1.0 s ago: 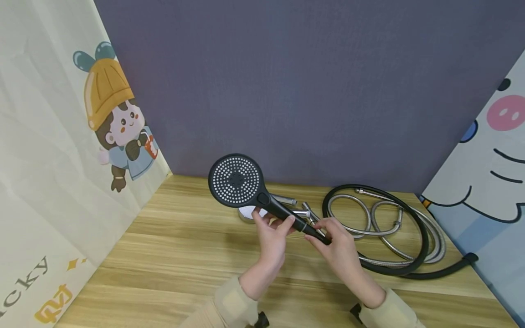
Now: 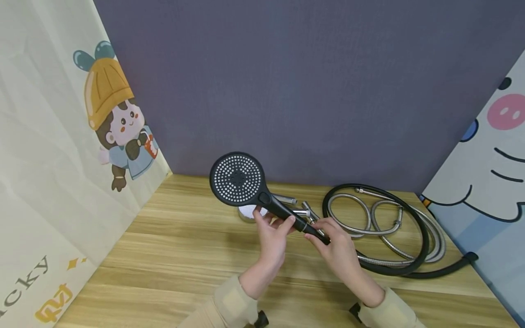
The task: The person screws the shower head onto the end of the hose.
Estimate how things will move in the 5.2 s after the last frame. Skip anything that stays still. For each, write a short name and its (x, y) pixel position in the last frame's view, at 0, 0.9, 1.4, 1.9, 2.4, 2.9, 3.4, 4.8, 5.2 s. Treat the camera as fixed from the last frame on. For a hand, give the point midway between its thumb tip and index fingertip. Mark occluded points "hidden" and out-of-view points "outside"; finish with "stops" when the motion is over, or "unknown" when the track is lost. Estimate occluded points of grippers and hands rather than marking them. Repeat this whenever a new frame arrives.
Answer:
black shower head: (254, 192) (252, 194) (251, 194) (252, 196) (254, 198) (257, 198) (263, 202) (266, 238) (267, 242)
black shower hose: (425, 232) (425, 232) (425, 231) (425, 232) (427, 232) (430, 232) (432, 232) (438, 236) (439, 234)
left hand: (281, 210) (279, 210) (280, 211) (280, 212) (283, 214) (284, 225) (284, 238) (243, 225) (234, 221)
right hand: (312, 235) (311, 234) (305, 228) (302, 226) (305, 227) (308, 228) (313, 230) (318, 254) (318, 255)

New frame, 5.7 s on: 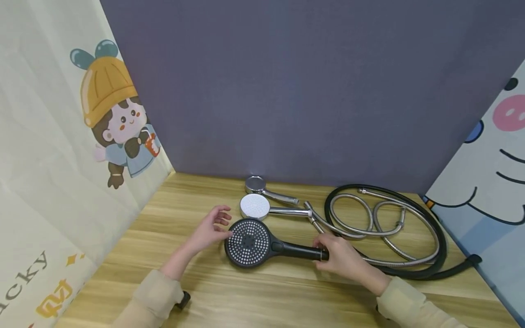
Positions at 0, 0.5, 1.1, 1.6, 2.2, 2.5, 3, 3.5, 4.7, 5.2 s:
white-faced chrome shower head: (267, 208) (267, 208) (267, 208) (267, 208) (267, 208) (267, 208) (265, 207) (266, 206) (267, 199) (269, 195)
left hand: (233, 223) (232, 231) (230, 233) (232, 219) (237, 203) (240, 201) (244, 202) (245, 204) (243, 198) (243, 197)
right hand: (317, 257) (311, 258) (308, 263) (311, 239) (308, 216) (307, 211) (306, 211) (305, 214) (310, 209) (315, 209)

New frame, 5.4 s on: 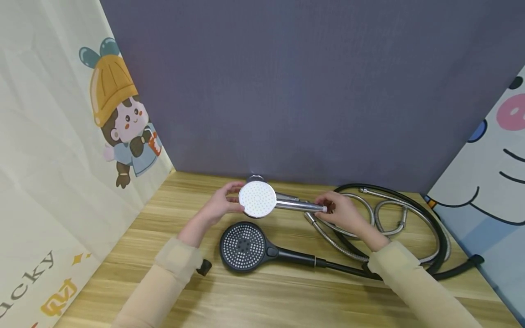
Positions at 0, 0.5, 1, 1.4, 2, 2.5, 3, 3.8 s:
white-faced chrome shower head: (272, 201) (274, 206) (275, 207) (274, 210) (274, 217) (278, 224) (280, 226) (286, 213)
left hand: (245, 198) (247, 199) (246, 197) (247, 194) (253, 193) (259, 196) (263, 196) (261, 181)
right hand: (318, 210) (322, 216) (320, 223) (312, 228) (301, 234) (293, 243) (293, 247) (295, 235)

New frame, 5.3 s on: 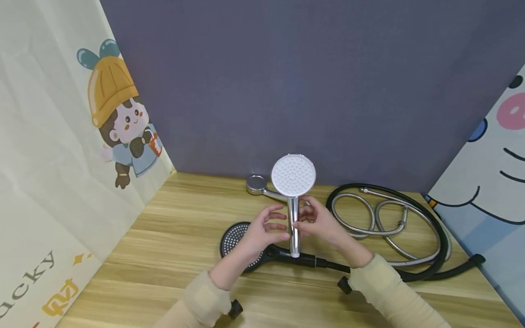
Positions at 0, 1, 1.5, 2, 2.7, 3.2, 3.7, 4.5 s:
white-faced chrome shower head: (294, 192) (293, 193) (286, 194) (276, 191) (266, 191) (264, 191) (265, 192) (261, 190)
silver metal shower hose: (396, 263) (396, 263) (396, 263) (396, 263) (396, 263) (353, 254) stops
left hand: (288, 221) (294, 224) (290, 224) (281, 221) (272, 221) (270, 221) stops
right hand: (296, 213) (294, 214) (298, 214) (310, 215) (316, 223) (317, 225) (314, 227) (314, 223)

